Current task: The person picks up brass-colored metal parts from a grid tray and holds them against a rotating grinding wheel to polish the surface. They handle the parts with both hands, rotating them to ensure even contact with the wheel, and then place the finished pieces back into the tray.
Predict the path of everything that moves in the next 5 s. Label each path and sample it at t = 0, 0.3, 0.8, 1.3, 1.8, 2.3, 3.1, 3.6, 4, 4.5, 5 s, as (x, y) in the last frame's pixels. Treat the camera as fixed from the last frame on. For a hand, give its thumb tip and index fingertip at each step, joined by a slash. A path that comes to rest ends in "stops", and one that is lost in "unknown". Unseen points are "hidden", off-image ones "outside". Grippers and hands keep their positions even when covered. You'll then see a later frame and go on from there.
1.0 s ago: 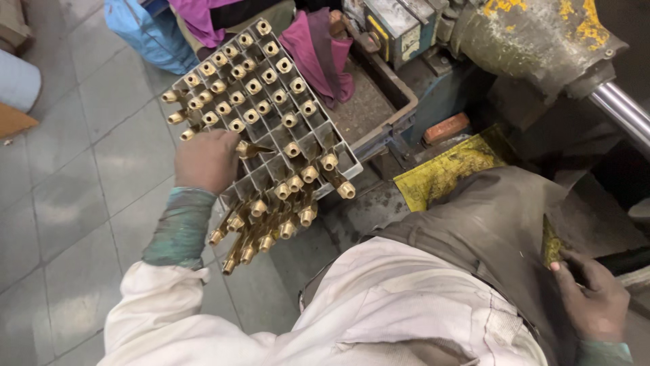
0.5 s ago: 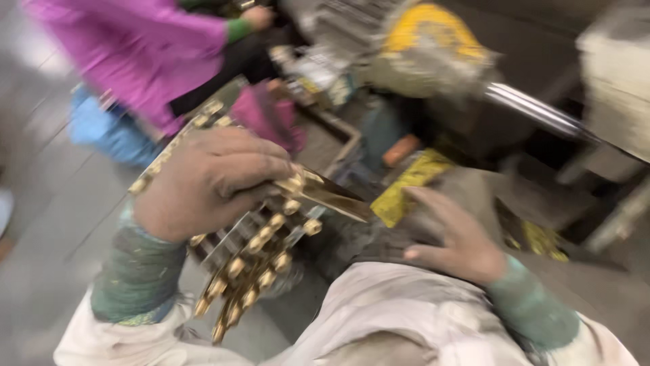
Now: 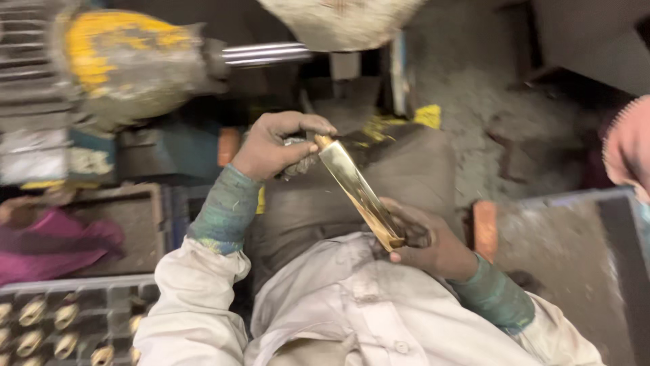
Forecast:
brass bar with threaded end: (360, 193) (384, 175) (397, 164) (397, 183) (380, 180) (377, 129) (371, 126) (366, 124) (369, 131) (375, 151) (368, 114)
left hand: (312, 149)/(325, 134) (359, 122)/(374, 107) (374, 124)/(388, 107) (295, 174)/(282, 156) (333, 157)/(346, 152) (345, 131)/(352, 131) (337, 128)/(340, 130) (334, 127)/(338, 129) (336, 133)/(337, 133) (343, 144)/(351, 144) (340, 119)/(347, 120)
right hand: (391, 260)/(380, 201) (403, 247)/(394, 189) (393, 222)/(403, 176) (400, 210)/(417, 181) (401, 201)/(401, 166) (386, 137)/(381, 117) (375, 133)/(375, 118) (373, 132)/(370, 113) (371, 134)/(370, 126) (385, 156)/(388, 138) (389, 116)/(381, 104)

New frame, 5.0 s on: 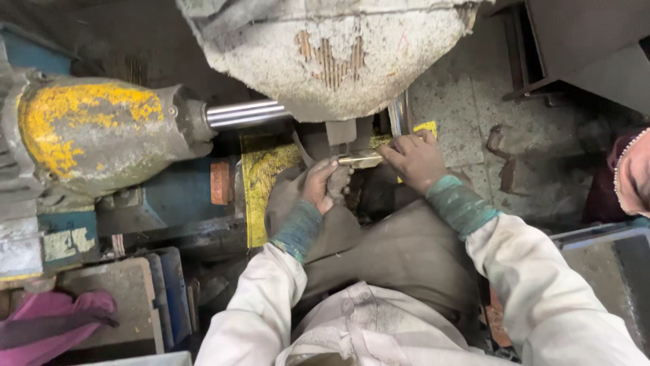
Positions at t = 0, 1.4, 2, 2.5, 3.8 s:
brass bar with threaded end: (366, 159) (365, 167) (380, 243) (430, 292) outside
left hand: (334, 163)/(343, 162) (330, 164)/(335, 164) (313, 192)/(320, 201) (321, 249)/(303, 235) outside
right hand: (390, 162)/(380, 151) (374, 177)/(374, 166) (401, 256)/(405, 268) (442, 288)/(406, 289) (323, 288)/(316, 286)

